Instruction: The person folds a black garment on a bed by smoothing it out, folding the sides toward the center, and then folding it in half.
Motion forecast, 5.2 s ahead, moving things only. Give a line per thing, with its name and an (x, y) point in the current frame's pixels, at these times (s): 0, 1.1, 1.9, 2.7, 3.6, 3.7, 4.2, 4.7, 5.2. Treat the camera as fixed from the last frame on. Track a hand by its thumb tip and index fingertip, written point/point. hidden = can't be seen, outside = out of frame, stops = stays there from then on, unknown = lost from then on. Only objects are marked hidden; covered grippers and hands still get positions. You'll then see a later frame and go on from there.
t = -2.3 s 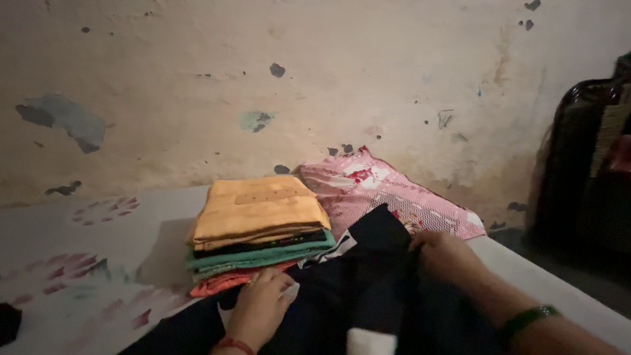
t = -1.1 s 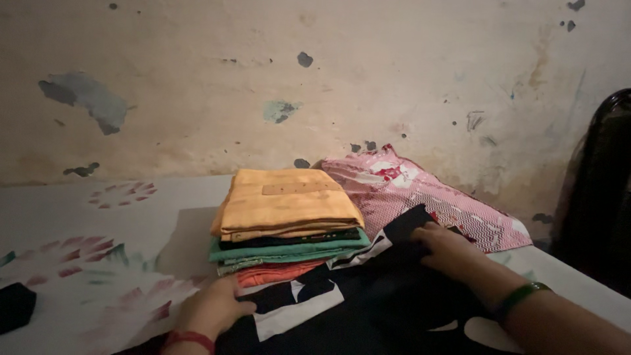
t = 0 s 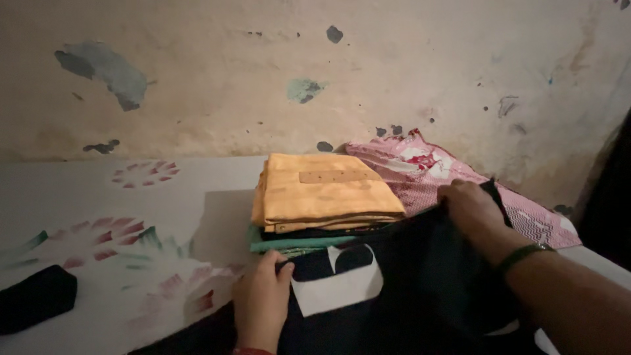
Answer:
black garment with white print: (380, 311) (402, 306) (401, 301) (390, 310) (416, 315) (416, 312) (398, 350) outside outside
left hand: (289, 267)/(280, 268) (372, 318)/(350, 274) (376, 312)/(343, 268) (383, 307)/(349, 265) (372, 311)/(340, 267) (375, 313)/(343, 268) (378, 345)/(348, 304) outside outside
right hand: (449, 200)/(442, 200) (532, 335)/(539, 326) (538, 246)/(538, 249) (479, 248)/(481, 244) (512, 331)/(498, 292) (552, 328)/(529, 294) outside outside outside

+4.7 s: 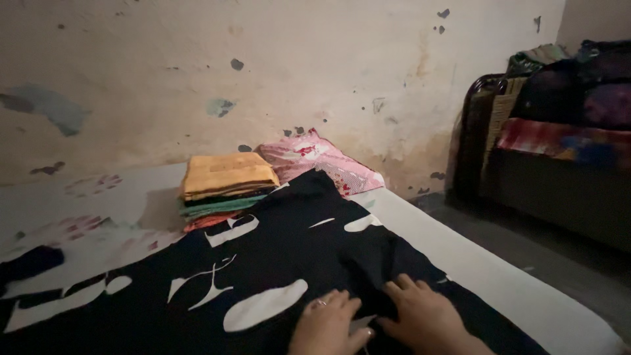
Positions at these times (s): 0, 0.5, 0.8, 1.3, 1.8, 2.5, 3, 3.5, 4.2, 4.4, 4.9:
black garment with white print: (237, 291) (228, 298) (235, 292) (238, 294) (233, 292) (217, 311) (221, 300) (218, 300) (211, 315) stops
left hand: (369, 336)/(357, 306) outside/(383, 335) (374, 297)/(362, 282) (379, 310)/(359, 287) (385, 311)/(366, 284) outside/(403, 351) outside outside outside outside outside
right hand: (385, 317)/(393, 285) (468, 305)/(458, 292) (411, 263)/(401, 252) (407, 261)/(418, 254) (418, 257)/(428, 257) (455, 308)/(463, 316) (505, 311)/(504, 310) (527, 339)/(530, 327) (422, 298)/(416, 272) (392, 317)/(392, 292) (440, 308)/(436, 294)

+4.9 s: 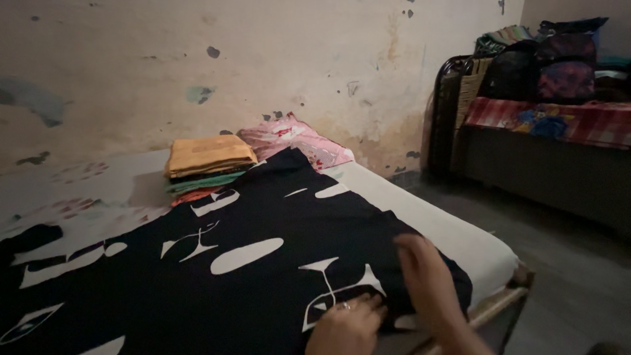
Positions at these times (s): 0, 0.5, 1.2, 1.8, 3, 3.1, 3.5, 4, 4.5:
black garment with white print: (202, 271) (190, 284) (174, 284) (168, 271) (192, 253) (196, 250) (199, 258) (223, 242) (230, 236)
left hand: (383, 313)/(377, 314) (386, 315)/(385, 299) outside/(193, 345) (107, 302)/(107, 298) (231, 277)/(233, 267) (257, 291)/(255, 280) (247, 301)/(244, 297) (236, 258)/(240, 258) (220, 257)/(214, 258)
right hand: (398, 254)/(396, 245) (416, 282)/(391, 295) (468, 284)/(460, 292) (428, 174)/(417, 175) (404, 197)/(405, 194) (407, 200)/(408, 197) (381, 241)/(378, 241) (368, 210)/(367, 213) (334, 207)/(329, 195)

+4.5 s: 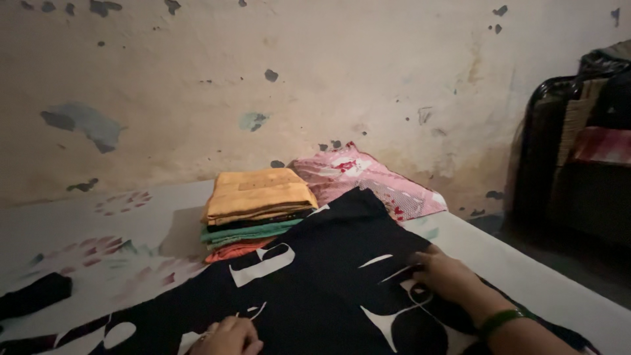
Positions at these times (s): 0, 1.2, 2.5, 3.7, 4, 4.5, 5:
black garment with white print: (276, 306) (271, 311) (275, 312) outside outside outside outside
left hand: (262, 346)/(254, 342) (256, 345)/(250, 336) outside/(306, 327) unknown
right hand: (417, 276)/(408, 256) (412, 267)/(404, 260) (438, 314)/(446, 289) unknown

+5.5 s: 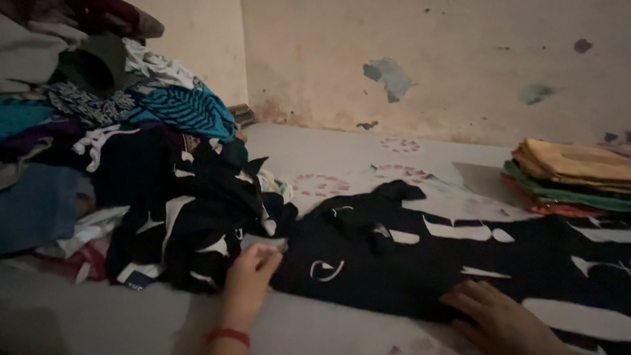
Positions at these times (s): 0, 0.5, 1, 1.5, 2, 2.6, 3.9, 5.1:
black garment with white print: (483, 271) (496, 278) (489, 284) (523, 278) (531, 287) (516, 277) (516, 277) (457, 273)
left hand: (279, 252)/(279, 249) (258, 272)/(262, 262) (258, 295)/(253, 273) (313, 302)/(307, 280) outside/(503, 348) outside/(630, 329) (626, 351)/(592, 322) (347, 289)/(313, 265)
right hand: (456, 331)/(437, 304) (463, 341)/(451, 315) outside/(447, 349) outside/(528, 352) outside outside outside (389, 203)/(383, 195)

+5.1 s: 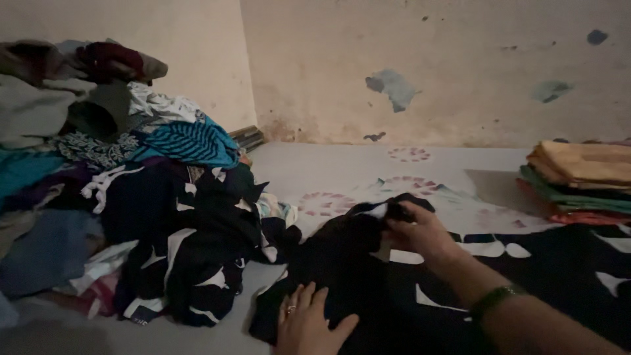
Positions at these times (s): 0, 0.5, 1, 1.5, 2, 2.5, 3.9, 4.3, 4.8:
black garment with white print: (473, 296) (503, 294) (501, 295) (508, 295) (509, 303) (500, 298) (589, 275) outside outside
left hand: (352, 320)/(318, 293) (312, 314)/(308, 287) (324, 315)/(314, 306) (353, 327)/(356, 317) (364, 340)/(357, 302) (366, 339)/(361, 314) (602, 309)/(569, 286) (534, 263)/(518, 242) (536, 258)/(518, 255)
right hand: (392, 225)/(385, 216) (473, 304)/(458, 278) (475, 312)/(461, 304) (466, 316)/(449, 301) (419, 274)/(422, 277) (400, 272)/(403, 274) outside outside outside

